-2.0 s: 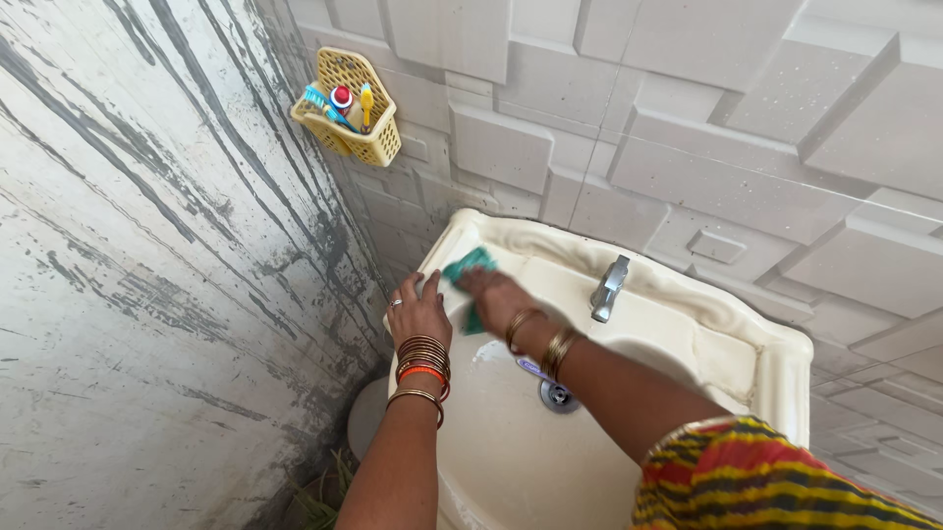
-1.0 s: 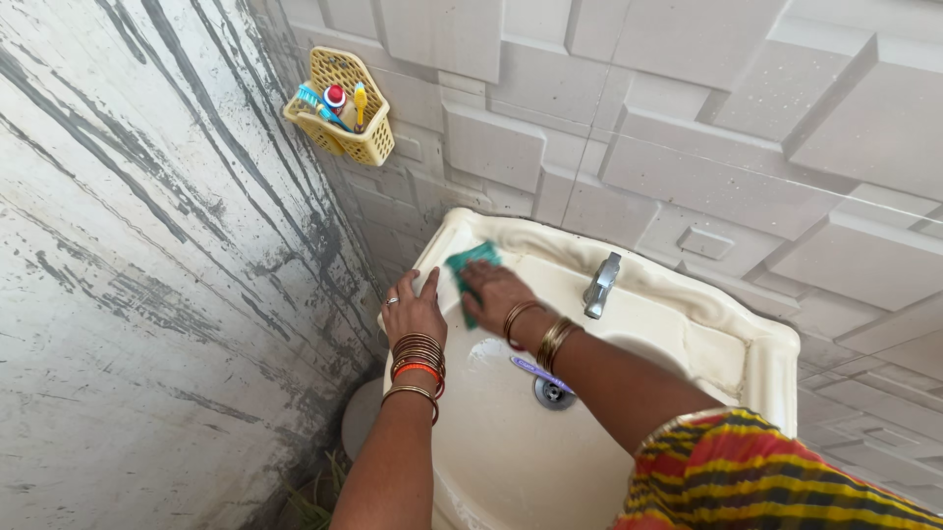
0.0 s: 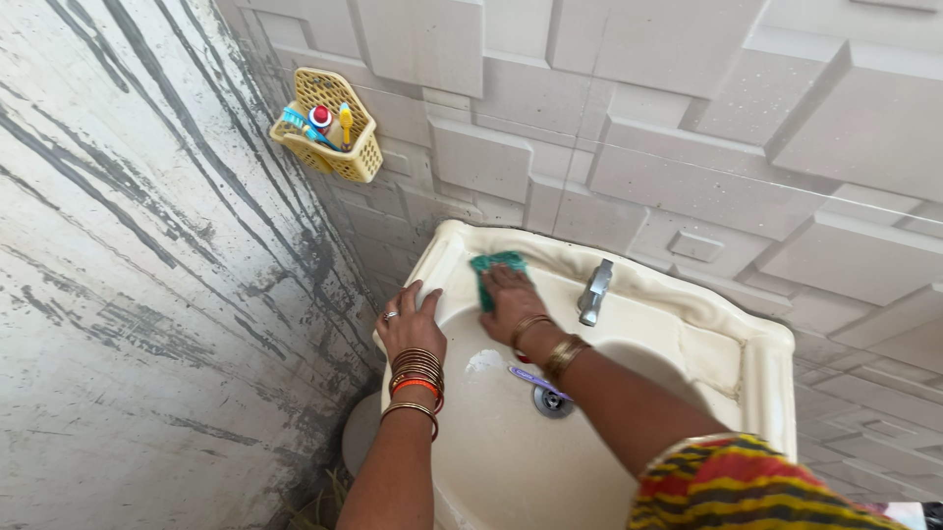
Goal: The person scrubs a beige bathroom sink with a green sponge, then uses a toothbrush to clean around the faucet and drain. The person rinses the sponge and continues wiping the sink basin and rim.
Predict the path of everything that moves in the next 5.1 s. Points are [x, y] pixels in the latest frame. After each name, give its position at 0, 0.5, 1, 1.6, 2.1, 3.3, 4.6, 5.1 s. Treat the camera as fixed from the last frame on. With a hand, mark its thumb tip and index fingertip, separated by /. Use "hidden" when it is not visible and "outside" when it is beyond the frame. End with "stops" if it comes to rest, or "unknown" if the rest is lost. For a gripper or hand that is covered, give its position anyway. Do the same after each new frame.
green scrub sponge: [498, 272] [460, 290] [460, 290] [458, 290] [465, 297] [490, 274] [534, 281] [497, 295]
left hand: [424, 324]/[435, 292] [425, 325]/[431, 289] [422, 324]/[424, 284] [428, 331]/[425, 287] [423, 324]/[430, 285] [458, 325]/[445, 288] stops
right hand: [483, 316]/[484, 271] [469, 335]/[456, 289] [451, 312]/[445, 294] [480, 309]/[452, 283] [473, 322]/[446, 288] [479, 330]/[465, 264] [521, 323]/[507, 270] [508, 335]/[484, 289]

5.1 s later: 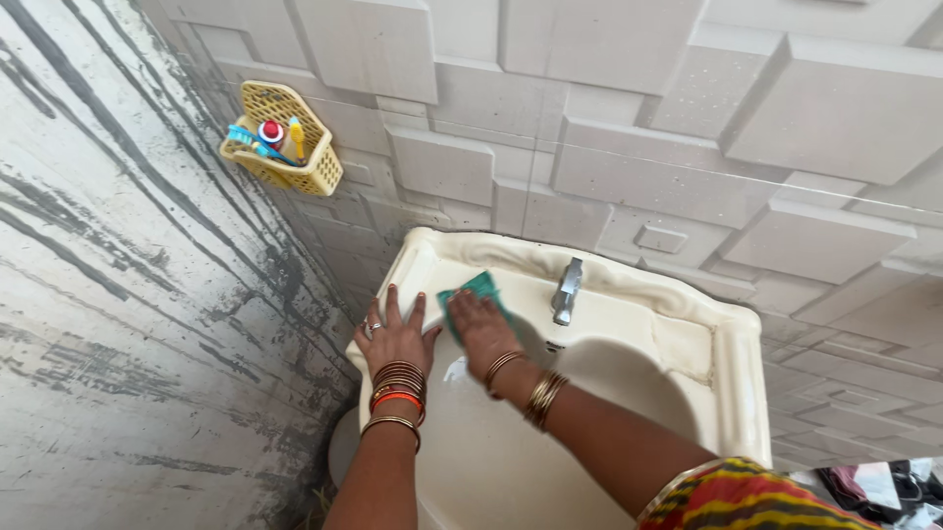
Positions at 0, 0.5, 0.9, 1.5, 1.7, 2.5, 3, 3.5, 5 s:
green scrub sponge: [471, 299] [466, 295] [464, 295] [435, 305] [449, 285] [439, 300] [450, 281] [437, 281] [449, 340]
left hand: [438, 330]/[421, 296] [436, 330]/[419, 296] [440, 335]/[398, 287] [430, 342]/[388, 283] [436, 337]/[388, 285] [433, 338]/[387, 282] [433, 337]/[387, 281] [433, 337]/[390, 283] [437, 335]/[398, 283]
right hand: [486, 338]/[458, 293] [469, 338]/[447, 290] [474, 345]/[454, 294] [455, 344]/[415, 304] [457, 333]/[428, 292] [450, 329]/[419, 289] [455, 328]/[424, 288] [458, 318]/[432, 283] [426, 301]/[425, 298]

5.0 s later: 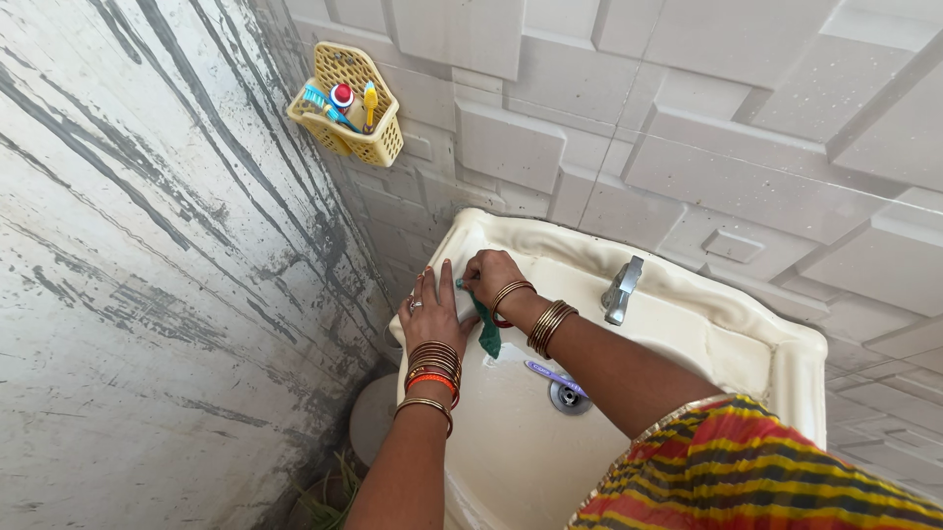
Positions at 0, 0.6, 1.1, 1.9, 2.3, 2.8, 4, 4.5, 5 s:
green scrub sponge: [486, 324] [487, 308] [481, 332] [499, 251] [498, 251] [460, 231] [420, 313] [401, 352] [393, 424]
left hand: [477, 317]/[445, 260] [473, 323]/[435, 256] [469, 324]/[428, 255] [477, 318]/[431, 262] [481, 317]/[433, 266] [430, 320]/[396, 319] [423, 326]/[395, 295] [385, 346]/[403, 358] [405, 412]/[430, 414]
right hand: [468, 282]/[467, 279] [479, 277]/[479, 271] [465, 283]/[467, 280] [467, 280]/[481, 245] [486, 282]/[488, 244] [427, 264]/[429, 261] [475, 286]/[473, 263] [479, 298]/[479, 269] [478, 307]/[475, 280]

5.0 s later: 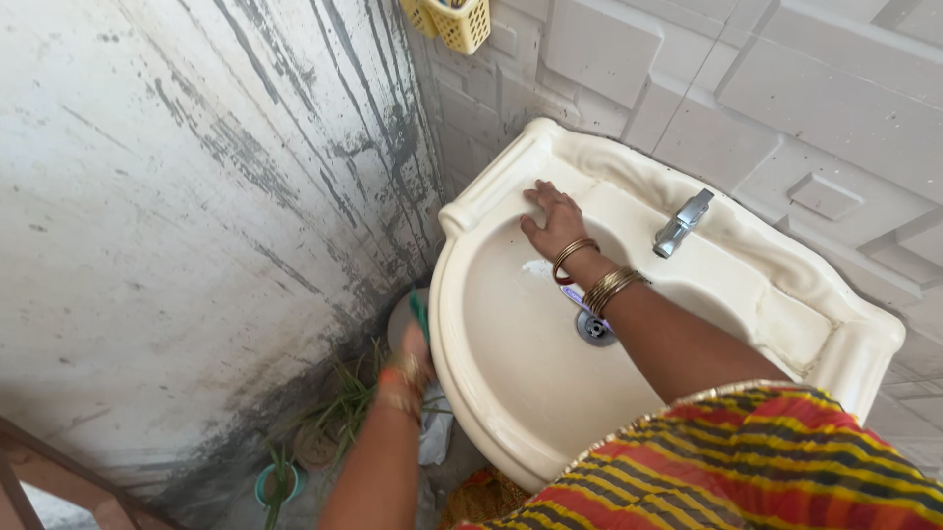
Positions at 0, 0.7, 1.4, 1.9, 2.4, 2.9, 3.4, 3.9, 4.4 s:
green scrub sponge: [420, 312] [466, 355] [521, 408] [528, 482] [686, 508] [641, 499] [798, 425] [818, 370] [835, 350]
left hand: [433, 303]/[455, 313] [466, 369]/[505, 357] [549, 397]/[476, 404] [484, 485]/[536, 443] [628, 455]/[603, 464] [647, 443]/[629, 450] [731, 478]/[691, 466] [807, 506]/[804, 379] [818, 418]/[808, 355]
right hand: [523, 220]/[526, 193] [499, 322]/[492, 323] [613, 378]/[596, 367] [517, 493]/[526, 432] outside/[673, 463] outside/[649, 458] [787, 429]/[790, 393] [803, 360]/[792, 327] [838, 343]/[877, 316]

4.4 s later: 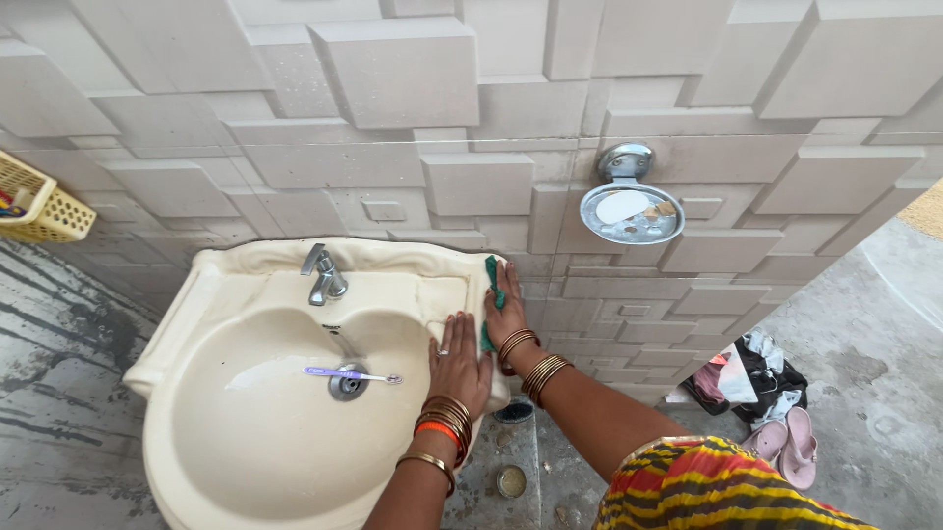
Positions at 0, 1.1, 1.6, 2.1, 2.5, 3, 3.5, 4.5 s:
green scrub sponge: [492, 294] [445, 286] [385, 300] [407, 284] [401, 281] [412, 280] [414, 281] [433, 307]
left hand: [487, 352]/[464, 312] [406, 299]/[371, 278] [366, 327]/[332, 300] [375, 322]/[331, 282] [377, 322]/[332, 280] [377, 323]/[332, 280] [379, 328]/[330, 278] [370, 327]/[334, 288]
right hand: [488, 290]/[499, 257] [430, 310]/[454, 262] [393, 316]/[385, 281] [406, 291]/[409, 282] [411, 307]/[403, 272] [423, 303]/[418, 276] [419, 304]/[416, 276] [440, 335]/[436, 297]

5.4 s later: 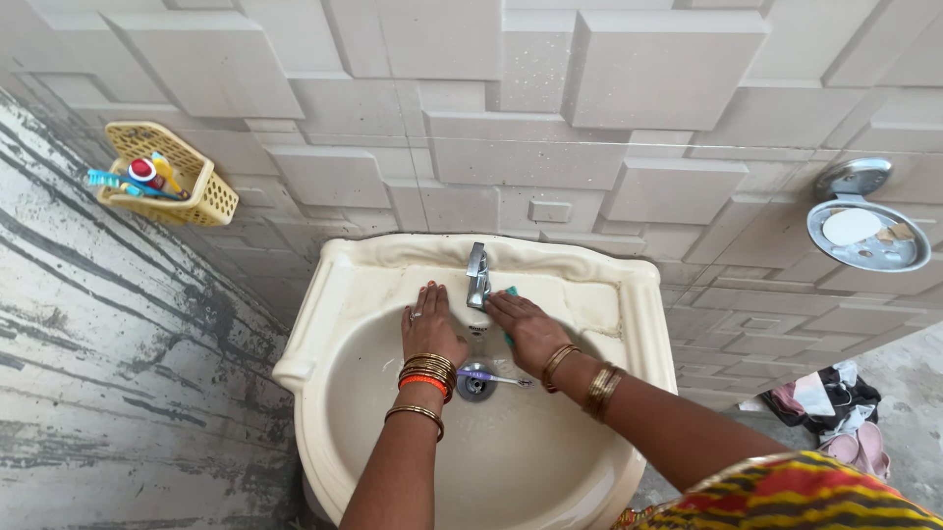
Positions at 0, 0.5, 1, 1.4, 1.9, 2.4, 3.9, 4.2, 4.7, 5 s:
green scrub sponge: [510, 312] [489, 305] [454, 295] [424, 300] [421, 300] [432, 298] [403, 289] [463, 307] [457, 301] [366, 300]
left hand: [452, 340]/[438, 288] [480, 336]/[459, 302] [478, 321]/[447, 291] [451, 298]/[457, 284] [453, 295]/[461, 289] [449, 298]/[461, 292] [427, 277]/[433, 278] [469, 326]/[477, 319] [447, 317]/[458, 305] [362, 315]/[370, 304]
right hand: [513, 332]/[485, 301] [494, 334]/[482, 299] [509, 301]/[497, 291] [520, 283]/[510, 283] stops

